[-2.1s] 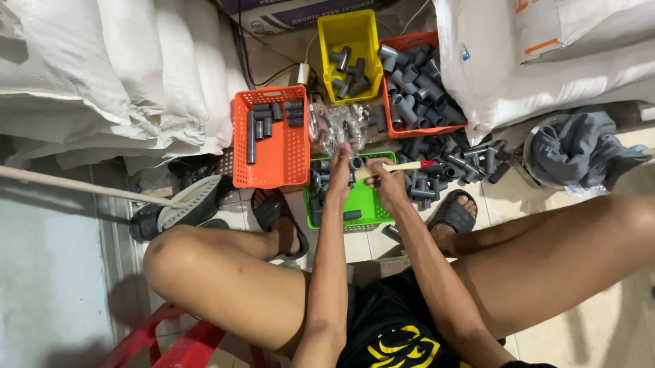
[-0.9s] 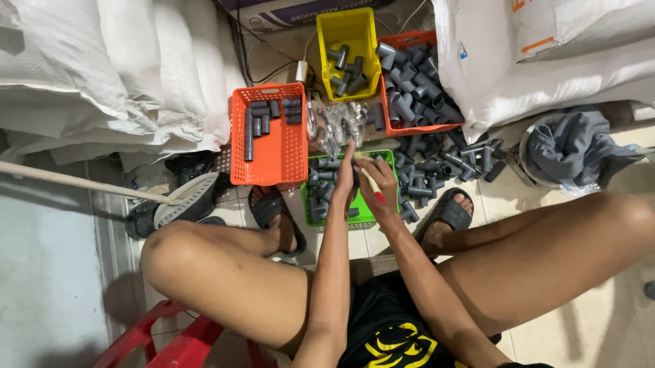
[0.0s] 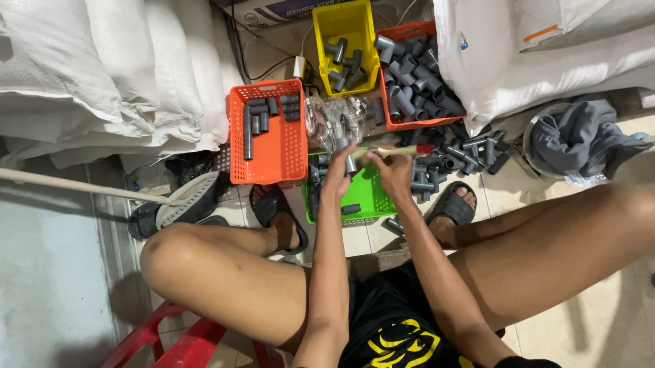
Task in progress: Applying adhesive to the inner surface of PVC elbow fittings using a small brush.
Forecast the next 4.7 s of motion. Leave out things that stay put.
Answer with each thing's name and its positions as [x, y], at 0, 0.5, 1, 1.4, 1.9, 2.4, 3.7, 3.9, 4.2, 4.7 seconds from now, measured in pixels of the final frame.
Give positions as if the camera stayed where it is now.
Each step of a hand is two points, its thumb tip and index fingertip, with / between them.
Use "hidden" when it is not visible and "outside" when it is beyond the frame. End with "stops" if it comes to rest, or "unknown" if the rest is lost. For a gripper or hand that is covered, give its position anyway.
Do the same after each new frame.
wooden paintbrush with red tip: [394, 152] [392, 157] [388, 163] [393, 159] [396, 164] [403, 165] [406, 159] [399, 158] [390, 153] [386, 154]
left hand: [356, 142]/[356, 142] [344, 141]/[363, 144] [346, 145]/[361, 154] [339, 144]/[356, 152] [343, 144]/[348, 153] [347, 143]/[354, 152] [346, 140]/[361, 147] [334, 143]/[350, 146] [369, 153]/[357, 141] [341, 139]/[341, 143]
right hand: [366, 156]/[371, 151] [361, 158]/[368, 153] [359, 165]/[364, 163] [366, 161]/[367, 160] [370, 159]/[373, 155] [380, 157]/[383, 152] [374, 154]/[380, 151] [364, 163]/[372, 166] [363, 164]/[371, 165] [360, 167]/[365, 159]

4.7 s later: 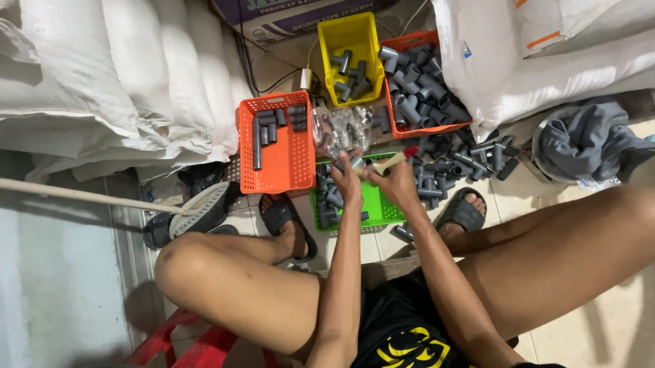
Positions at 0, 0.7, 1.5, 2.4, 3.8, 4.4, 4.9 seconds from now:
wooden paintbrush with red tip: [391, 162] [376, 173] [393, 171] [374, 174] [429, 110] [440, 129] [396, 167]
gray PVC tee fitting: [352, 165] [355, 178] [361, 186] [358, 166] [416, 116] stops
gray PVC tee fitting: hidden hidden hidden hidden hidden [353, 198] [366, 186]
left hand: [346, 148]/[347, 151] [345, 158]/[350, 170] [360, 170]/[362, 169] [365, 156]/[362, 162] [345, 216]/[344, 209] [363, 217]/[358, 194] [366, 196]/[362, 176]
right hand: [365, 175]/[371, 167] [362, 174]/[365, 168] [373, 170]/[377, 166] [371, 179]/[373, 175] [414, 127]/[429, 121] [417, 131]/[430, 138] [396, 157]/[382, 164]

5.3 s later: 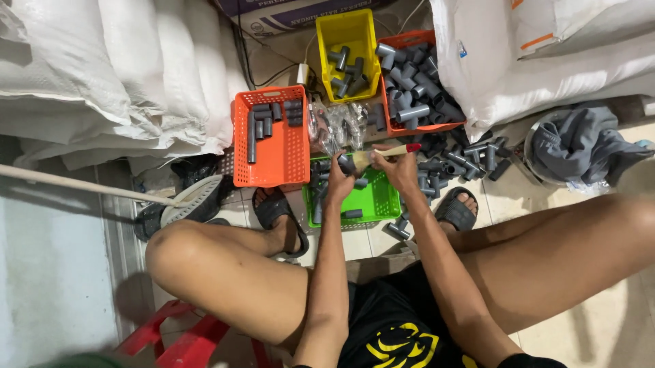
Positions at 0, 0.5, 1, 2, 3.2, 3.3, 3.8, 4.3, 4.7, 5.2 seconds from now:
gray PVC tee fitting: [347, 165] [344, 156] [351, 164] [340, 169] [331, 150] [331, 150] [339, 143] [338, 148] [342, 156] [340, 159]
left hand: [361, 173]/[347, 149] [353, 155]/[342, 147] [365, 159]/[359, 157] [325, 153]/[341, 154] [308, 138]/[342, 134] [313, 138]/[345, 135] [324, 125]/[338, 124] [329, 136]/[347, 134] [344, 139]/[335, 147] [348, 150]/[339, 150]
right hand: [368, 156]/[369, 147] [369, 161]/[371, 152] [372, 158]/[374, 151] [364, 157]/[365, 153] [358, 161]/[363, 153] [356, 157]/[360, 149] [380, 140]/[381, 135] [360, 147]/[364, 142] stops

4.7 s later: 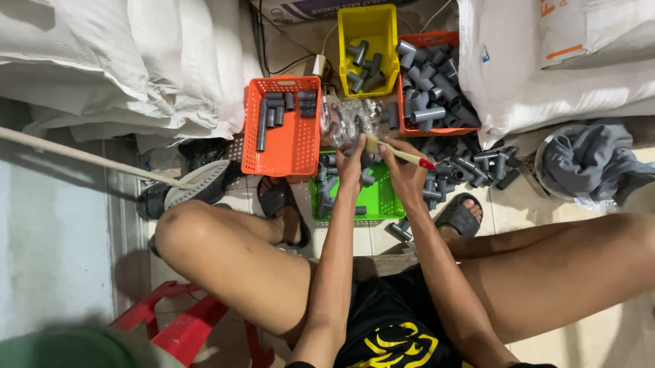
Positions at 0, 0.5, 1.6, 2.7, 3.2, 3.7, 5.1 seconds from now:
gray PVC tee fitting: [357, 152] [355, 156] [361, 145] [365, 144] [366, 138] [363, 142] [367, 148]
left hand: [362, 135]/[351, 143] [364, 147]/[354, 147] [351, 139]/[365, 138] [354, 134]/[366, 135] [356, 128]/[375, 130] [356, 126]/[377, 130] [358, 131]/[356, 134]
right hand: [381, 146]/[384, 139] [379, 149]/[382, 142] [381, 158]/[382, 151] [394, 140]/[396, 136] [382, 145]/[382, 139] [380, 158]/[380, 154] [381, 148]/[383, 143]

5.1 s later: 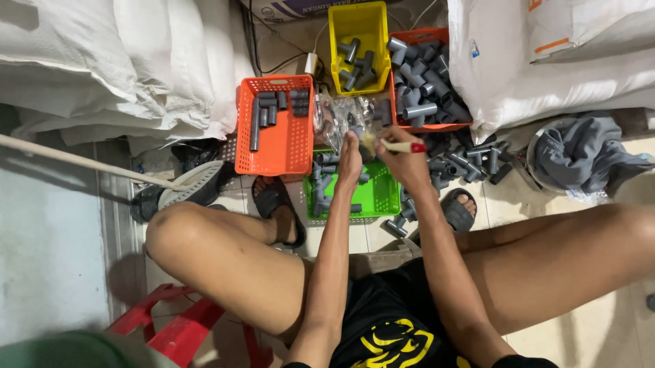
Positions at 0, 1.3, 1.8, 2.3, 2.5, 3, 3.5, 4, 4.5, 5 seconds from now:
wooden paintbrush with red tip: [394, 146] [393, 146] [387, 146] [399, 139] [384, 148] [395, 141] [376, 164] [380, 157] [384, 154] [385, 154]
left hand: [352, 129]/[350, 132] [349, 126]/[344, 122] [339, 121]/[357, 115] [348, 132]/[358, 127] [352, 128]/[366, 130] [361, 130]/[360, 147] [349, 135]/[351, 140] [340, 132]/[359, 135] [348, 139]/[349, 139] [354, 133]/[347, 133]
right hand: [374, 146]/[376, 140] [375, 147]/[375, 139] [368, 148]/[369, 139] [388, 133]/[383, 123] [368, 149]/[364, 141] [374, 140]/[372, 130] [362, 174]/[358, 169] [363, 163]/[363, 154] [363, 157]/[362, 150] [366, 163]/[363, 155]

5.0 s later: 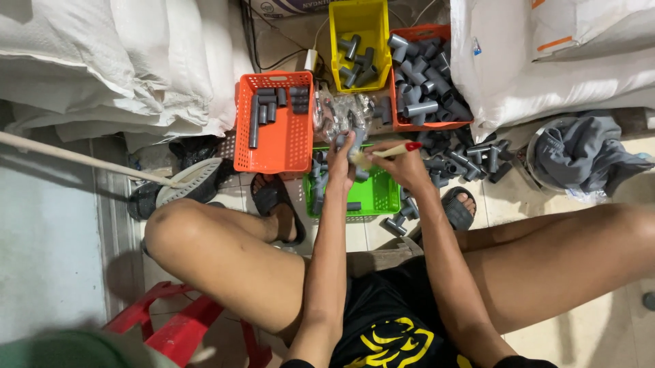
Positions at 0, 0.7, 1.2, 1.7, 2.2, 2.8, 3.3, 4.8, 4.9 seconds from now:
wooden paintbrush with red tip: [387, 152] [393, 147] [389, 146] [406, 143] [403, 152] [396, 154] [390, 163] [386, 166] [392, 162]
gray PVC tee fitting: [350, 141] [361, 139] [351, 151] [354, 152] [353, 156] [355, 148] [362, 143] [365, 134] [363, 135]
left hand: [355, 130]/[347, 130] [350, 128]/[352, 118] [340, 136]/[351, 154] [346, 140]/[351, 158] [343, 134]/[354, 150] [337, 135]/[351, 145] [344, 135]/[354, 136] [359, 125]/[360, 126] [351, 127]/[355, 128]
right hand: [368, 161]/[364, 153] [368, 149]/[369, 140] [366, 150]/[367, 141] [386, 135]/[387, 131] [368, 155]/[372, 145] [371, 146]/[373, 139] [376, 147]/[373, 145] [366, 153]/[366, 148] [359, 156]/[362, 149]

